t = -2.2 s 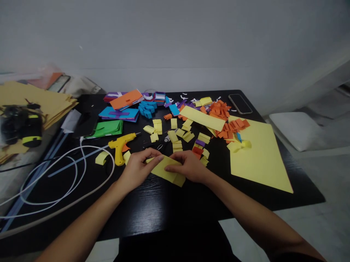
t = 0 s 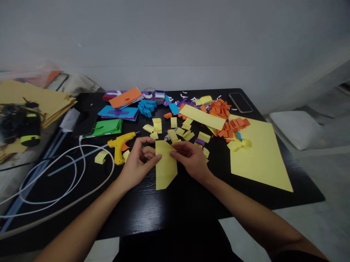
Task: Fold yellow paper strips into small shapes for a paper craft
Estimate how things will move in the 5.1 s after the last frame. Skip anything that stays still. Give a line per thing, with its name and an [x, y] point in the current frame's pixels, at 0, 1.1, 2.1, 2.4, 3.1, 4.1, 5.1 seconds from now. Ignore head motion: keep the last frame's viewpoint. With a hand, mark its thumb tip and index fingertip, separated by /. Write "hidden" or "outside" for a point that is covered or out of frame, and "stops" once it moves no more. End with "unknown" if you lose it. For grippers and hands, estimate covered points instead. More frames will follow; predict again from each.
left hand: [161, 156]/[154, 143] [155, 155]/[160, 155] [163, 154]/[160, 159] [163, 155]/[161, 159] [161, 152]/[161, 158] [166, 158]/[163, 160] [162, 155]/[159, 160]
right hand: [169, 153]/[171, 147] [168, 154]/[169, 152] [165, 160]/[168, 156] [166, 159]/[167, 156] [169, 154]/[169, 153] [166, 158]/[167, 159] [167, 157]/[169, 158]

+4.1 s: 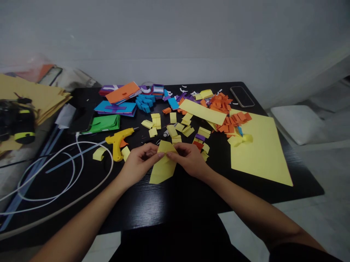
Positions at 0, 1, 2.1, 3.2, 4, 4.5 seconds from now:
folded yellow paper strip: [164, 162] [161, 160] [162, 136] [163, 136] [161, 137] [164, 137]
left hand: [165, 154]/[162, 156] [161, 152]/[158, 157] [157, 154]/[157, 155] [162, 150]/[149, 141] [163, 154]/[165, 150] [158, 150]/[158, 150]
right hand: [165, 154]/[166, 155] [166, 153]/[168, 154] [167, 157]/[169, 155] [168, 151]/[173, 147] [168, 151]/[167, 149] [169, 149]/[169, 147]

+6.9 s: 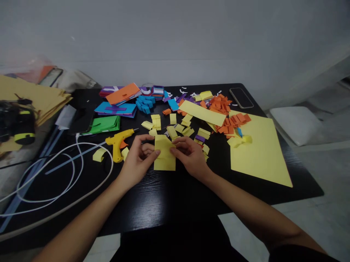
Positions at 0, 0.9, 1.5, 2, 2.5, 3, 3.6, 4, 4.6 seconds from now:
folded yellow paper strip: [165, 154] [164, 155] [163, 154] [163, 158] [163, 159] [162, 158] [160, 159] [159, 159] [161, 148]
left hand: [160, 151]/[153, 140] [156, 154]/[160, 150] [160, 154]/[158, 152] [158, 151]/[153, 143] [164, 152]/[163, 150] [165, 155]/[165, 153] [163, 156]/[164, 154] [162, 155]/[163, 154] [154, 153]/[162, 149]
right hand: [170, 149]/[173, 145] [168, 152]/[170, 147] [166, 156]/[169, 148] [165, 156]/[169, 154] [165, 156]/[168, 155] [164, 157]/[168, 154] [165, 156]/[167, 156] [166, 155]/[168, 155] [169, 154]/[172, 149]

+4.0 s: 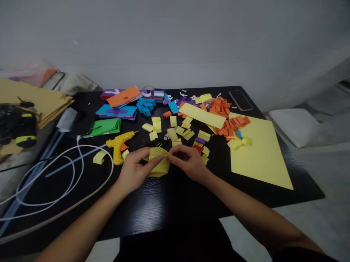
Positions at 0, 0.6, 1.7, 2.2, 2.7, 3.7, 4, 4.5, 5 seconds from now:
folded yellow paper strip: [159, 162] [162, 150] [163, 143] [163, 145] [165, 153] [165, 166] stops
left hand: [163, 157]/[164, 156] [155, 155]/[162, 151] [161, 153]/[152, 150] [160, 151]/[149, 146] [158, 150]/[159, 146] [164, 158]/[163, 152] [163, 159]/[162, 157] stops
right hand: [167, 157]/[169, 157] [170, 156]/[172, 151] [167, 157]/[173, 154] [167, 155]/[175, 151] [173, 150]/[172, 144] [166, 158]/[165, 154] [166, 158]/[164, 156] [166, 157]/[166, 157] [163, 164]/[166, 157]

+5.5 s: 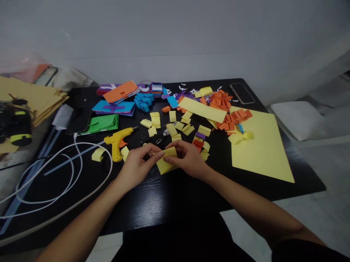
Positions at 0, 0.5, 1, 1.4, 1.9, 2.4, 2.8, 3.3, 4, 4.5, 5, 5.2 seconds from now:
folded yellow paper strip: [166, 161] [167, 152] [165, 146] [164, 148] [164, 147] [164, 149] [164, 150] [165, 150] stops
left hand: [164, 154]/[163, 155] [161, 149]/[157, 151] [160, 150]/[155, 144] [161, 150]/[149, 139] [161, 150]/[150, 144] [161, 152]/[150, 141] [162, 154]/[157, 145] [159, 154]/[160, 154] [163, 155]/[155, 149] [166, 155]/[152, 143] [162, 153]/[162, 154] [161, 153]/[160, 156]
right hand: [164, 160]/[166, 151] [173, 142]/[172, 141] [168, 149]/[172, 142] [168, 150]/[178, 141] [168, 149]/[178, 142] [168, 151]/[168, 145] [169, 151]/[167, 148] [174, 152]/[168, 154] [168, 154]/[176, 147] [166, 154]/[168, 151] stops

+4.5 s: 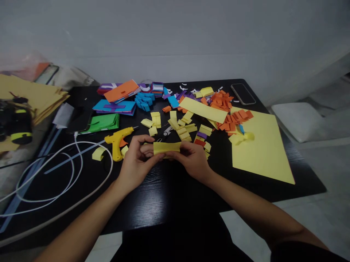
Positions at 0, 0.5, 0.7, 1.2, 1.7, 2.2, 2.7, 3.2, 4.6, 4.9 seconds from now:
left hand: [166, 155]/[152, 142] [162, 153]/[162, 154] [162, 153]/[161, 156] [162, 151]/[161, 151] [163, 152]/[162, 151] [164, 155]/[164, 153] [164, 155]/[164, 153] stops

